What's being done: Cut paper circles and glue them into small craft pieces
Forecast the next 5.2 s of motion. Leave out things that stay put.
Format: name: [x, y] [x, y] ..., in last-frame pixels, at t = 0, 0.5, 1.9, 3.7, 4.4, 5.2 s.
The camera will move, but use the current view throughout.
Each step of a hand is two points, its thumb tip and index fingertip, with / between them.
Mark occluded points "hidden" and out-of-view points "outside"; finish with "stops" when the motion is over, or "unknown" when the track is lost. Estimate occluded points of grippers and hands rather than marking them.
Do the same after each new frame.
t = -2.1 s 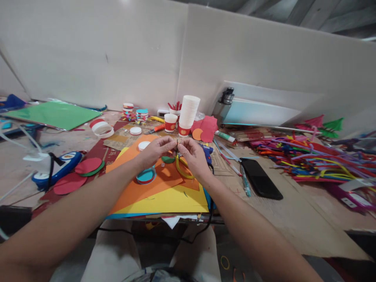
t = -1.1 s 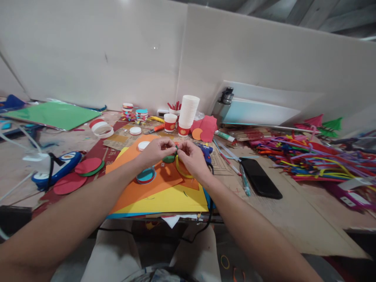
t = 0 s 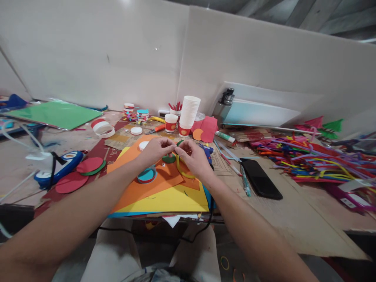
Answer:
green paper circle: [179, 144] [179, 150] [179, 150] [166, 138] stops
blue hot glue gun: [207, 154] [207, 154] [207, 154] [205, 147] [208, 130] [195, 138]
left hand: [179, 147]/[175, 149] [180, 150]/[176, 152] [181, 156]/[187, 144] [169, 144]/[170, 134] [167, 143]/[167, 133] [167, 142]/[168, 131]
right hand: [177, 147]/[181, 150] [180, 152]/[183, 154] [183, 150]/[183, 148] [204, 152]/[203, 149] [202, 140]/[206, 132] [192, 148]/[191, 139]

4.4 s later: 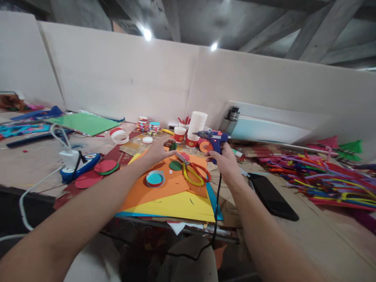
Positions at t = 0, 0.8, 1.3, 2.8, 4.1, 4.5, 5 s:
blue hot glue gun: [215, 140] [202, 147] [201, 148] [201, 148] [204, 147] [215, 146] [216, 159]
left hand: [176, 151]/[176, 143] [176, 150]/[177, 141] [178, 153]/[180, 144] [176, 153]/[178, 143] [177, 153]/[178, 142] [173, 144]/[172, 142] [176, 143]/[175, 144]
right hand: [209, 150]/[212, 143] [199, 157]/[199, 148] [198, 156]/[198, 145] [197, 158]/[197, 146] [200, 157]/[200, 146] [210, 155]/[212, 153] [212, 161]/[216, 164]

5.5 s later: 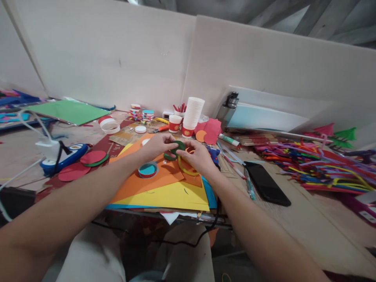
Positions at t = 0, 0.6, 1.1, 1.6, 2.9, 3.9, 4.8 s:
green paper circle: [179, 146] [178, 148] [178, 147] [178, 150] [180, 148] [187, 143] [185, 144]
green paper circle: [169, 157] [169, 157] [169, 157] [169, 157] [169, 157] [171, 154] [173, 145]
left hand: [182, 145]/[176, 146] [184, 151]/[179, 152] [182, 150]/[175, 150] [182, 155]/[179, 155] [182, 145]/[176, 151] [171, 160]/[178, 151] [176, 142]/[173, 142]
right hand: [177, 150]/[179, 146] [178, 148]/[180, 150] [180, 147]/[183, 152] [180, 146]/[184, 153] [183, 141]/[185, 153] [190, 144]/[190, 150] [189, 143]/[189, 148]

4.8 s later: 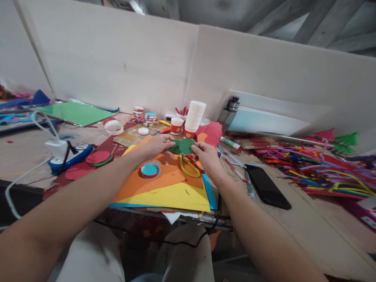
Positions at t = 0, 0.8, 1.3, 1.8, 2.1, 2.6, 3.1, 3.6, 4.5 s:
green paper circle: [187, 146] [181, 145] [178, 143] [184, 147] [161, 158] [153, 166] [152, 168] [153, 164] [172, 157]
green paper circle: [175, 146] [179, 148] [177, 145] [168, 146] hidden hidden hidden hidden [167, 144]
left hand: [178, 144]/[175, 144] [179, 145]/[183, 144] [180, 144]/[180, 142] [175, 139]/[173, 145] [172, 150]/[173, 152] [169, 151]/[172, 152] [170, 150]/[172, 152] [168, 150]/[172, 151] [170, 143]/[168, 140]
right hand: [191, 145]/[191, 150] [188, 149]/[182, 149] [182, 151]/[180, 143] [187, 147]/[187, 148] [166, 156]/[167, 153] [157, 161]/[156, 160] [154, 163]/[152, 162] [156, 158]/[158, 157] [175, 152]/[175, 155]

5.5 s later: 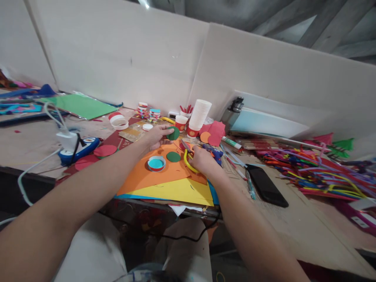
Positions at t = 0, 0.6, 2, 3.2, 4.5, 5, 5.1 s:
green paper circle: [173, 134] [174, 146] [157, 160] [157, 160] [181, 146] [178, 134] [178, 133]
left hand: [175, 130]/[174, 130] [179, 142]/[173, 142] [161, 116]/[160, 120] [166, 121]/[165, 126] [176, 133]/[171, 139] [182, 136]/[179, 134] [181, 136]/[178, 133]
right hand: [190, 158]/[193, 153] [172, 153]/[174, 140] [156, 170]/[159, 157] [155, 169]/[161, 160] [179, 153]/[183, 142] [189, 154]/[191, 152] [189, 160]/[192, 158]

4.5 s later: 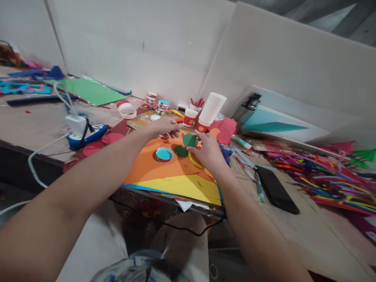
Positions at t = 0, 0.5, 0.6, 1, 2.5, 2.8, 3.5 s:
green paper circle: [190, 140] [189, 127] [190, 127] [186, 125] [185, 118] [185, 118] [186, 122]
scissors with yellow and red handles: [194, 157] [194, 157] [196, 152] [200, 140] hidden hidden [202, 139]
left hand: [186, 127]/[180, 133] [193, 130]/[190, 128] [193, 130]/[189, 127] [191, 121]/[187, 119] [188, 115]/[185, 113] [188, 115]/[185, 113] [194, 117]/[189, 119]
right hand: [188, 148]/[192, 136] [198, 149]/[200, 148] [197, 156]/[200, 154] [199, 149]/[200, 137] unknown

